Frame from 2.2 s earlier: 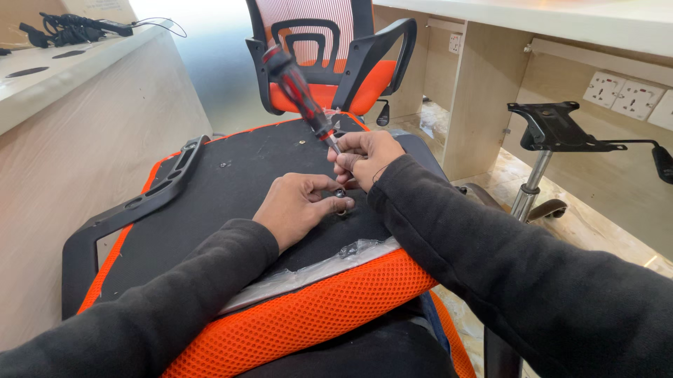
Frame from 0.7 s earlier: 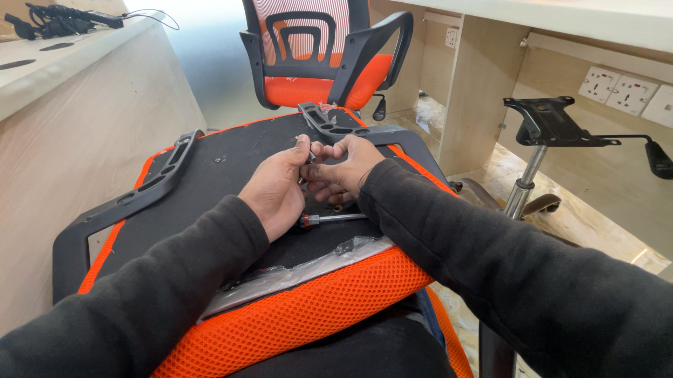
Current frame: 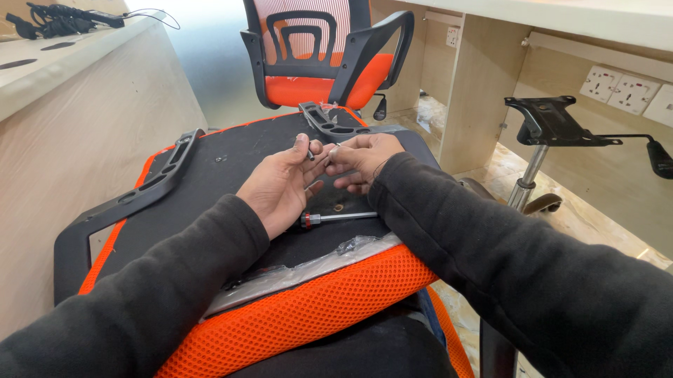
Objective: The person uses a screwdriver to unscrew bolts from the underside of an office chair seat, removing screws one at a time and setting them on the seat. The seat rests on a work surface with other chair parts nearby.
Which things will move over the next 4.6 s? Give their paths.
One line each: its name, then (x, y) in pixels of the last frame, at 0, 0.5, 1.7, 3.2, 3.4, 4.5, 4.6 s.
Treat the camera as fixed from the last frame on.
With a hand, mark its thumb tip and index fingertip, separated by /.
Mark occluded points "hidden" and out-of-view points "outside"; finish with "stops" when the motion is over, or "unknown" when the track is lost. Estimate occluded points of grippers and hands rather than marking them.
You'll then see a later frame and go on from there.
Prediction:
silver bolt: (335, 148) (336, 192) hidden hidden hidden hidden hidden
dark metal bolt: (310, 155) (296, 138) (305, 174) hidden hidden hidden hidden
left hand: (303, 132)/(313, 151) (303, 151)/(311, 146) (313, 172)/(319, 171) (320, 152)/(318, 166) stops
right hand: (334, 151)/(335, 155) (335, 190)/(338, 190) (315, 203)/(323, 188) (327, 207)/(328, 188) (329, 205)/(348, 193) (318, 205)/(326, 187) (320, 203)/(323, 197)

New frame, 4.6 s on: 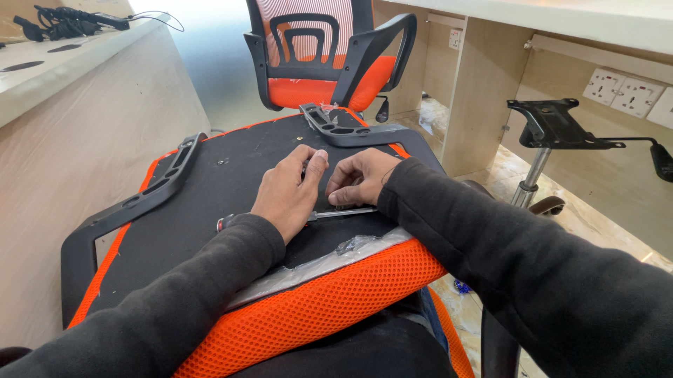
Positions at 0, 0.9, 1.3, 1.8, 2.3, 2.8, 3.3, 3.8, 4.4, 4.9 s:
red and black screwdriver: (312, 216) (312, 216) (312, 216) (312, 216) (312, 216) (312, 216) (302, 216) (305, 163) (341, 98) (332, 102)
left hand: (322, 153)/(321, 164) (322, 154)/(320, 162) (321, 154)/(318, 163) (322, 152)/(320, 161) (321, 154)/(320, 162) (317, 150)/(318, 160) (283, 130)/(301, 146) (285, 122)/(298, 135) (327, 193)/(327, 184) (325, 199)/(328, 187)
right hand: (323, 203)/(326, 198) (327, 203)/(326, 199) (332, 210)/(351, 197) (329, 201)/(333, 198) (329, 203)/(337, 197) (330, 205)/(335, 198) (317, 230)/(311, 208) (328, 175)/(329, 182) (334, 135)/(329, 132) (327, 143)/(322, 139)

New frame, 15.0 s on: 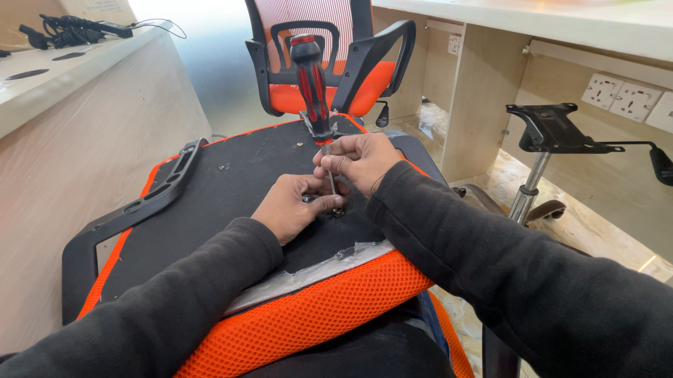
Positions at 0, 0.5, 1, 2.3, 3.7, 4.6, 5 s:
red and black screwdriver: (320, 125) (317, 126) (324, 126) (322, 126) (332, 127) (334, 125) (313, 117)
dark metal bolt: (307, 197) (307, 197) (308, 199) (306, 197) (308, 198) (308, 198) (232, 222)
left hand: (340, 203)/(345, 196) (339, 205)/(343, 198) (340, 204)/(345, 198) (340, 203)/(346, 198) (339, 207)/(340, 203) (339, 207)/(345, 199) (290, 182)/(298, 190)
right hand: (322, 160)/(318, 157) (320, 166)/(327, 161) (324, 163)/(321, 160) (321, 162)/(320, 158) (324, 162)/(326, 157) (319, 150)/(336, 137) (303, 129)/(303, 126)

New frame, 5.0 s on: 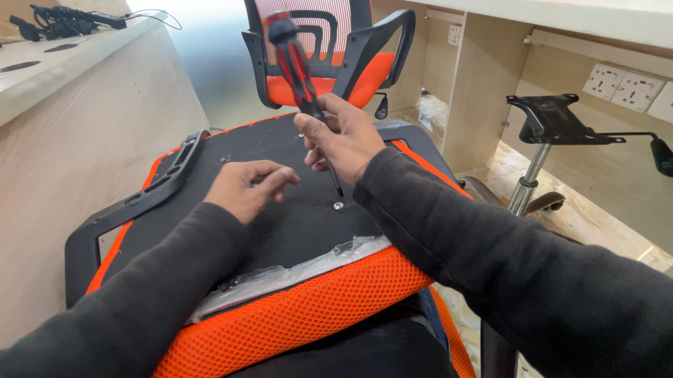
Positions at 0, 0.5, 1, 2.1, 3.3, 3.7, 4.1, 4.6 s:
red and black screwdriver: (310, 107) (146, 141) (161, 157) (150, 168) (127, 180) (140, 173) (147, 162) (136, 171)
orange and black chair seat: (276, 209) (278, 223) stops
silver bolt: (231, 282) (231, 282) (231, 282) (214, 248) (217, 247) (214, 249) hidden hidden
dark metal bolt: (228, 214) (130, 245) hidden hidden hidden hidden hidden hidden
left hand: (287, 174)/(295, 182) (169, 242)/(170, 244) (179, 229)/(188, 236) (196, 241)/(207, 239) (208, 248)/(197, 246) (213, 244)/(201, 247) (214, 245)/(207, 248) (214, 246)/(207, 242)
right hand: (300, 119)/(300, 116) (136, 151)/(136, 149) (155, 169)/(153, 163) (158, 181)/(136, 184) (152, 173)/(153, 180) (153, 172)/(142, 176) (153, 179)/(165, 166) (147, 175)/(139, 177)

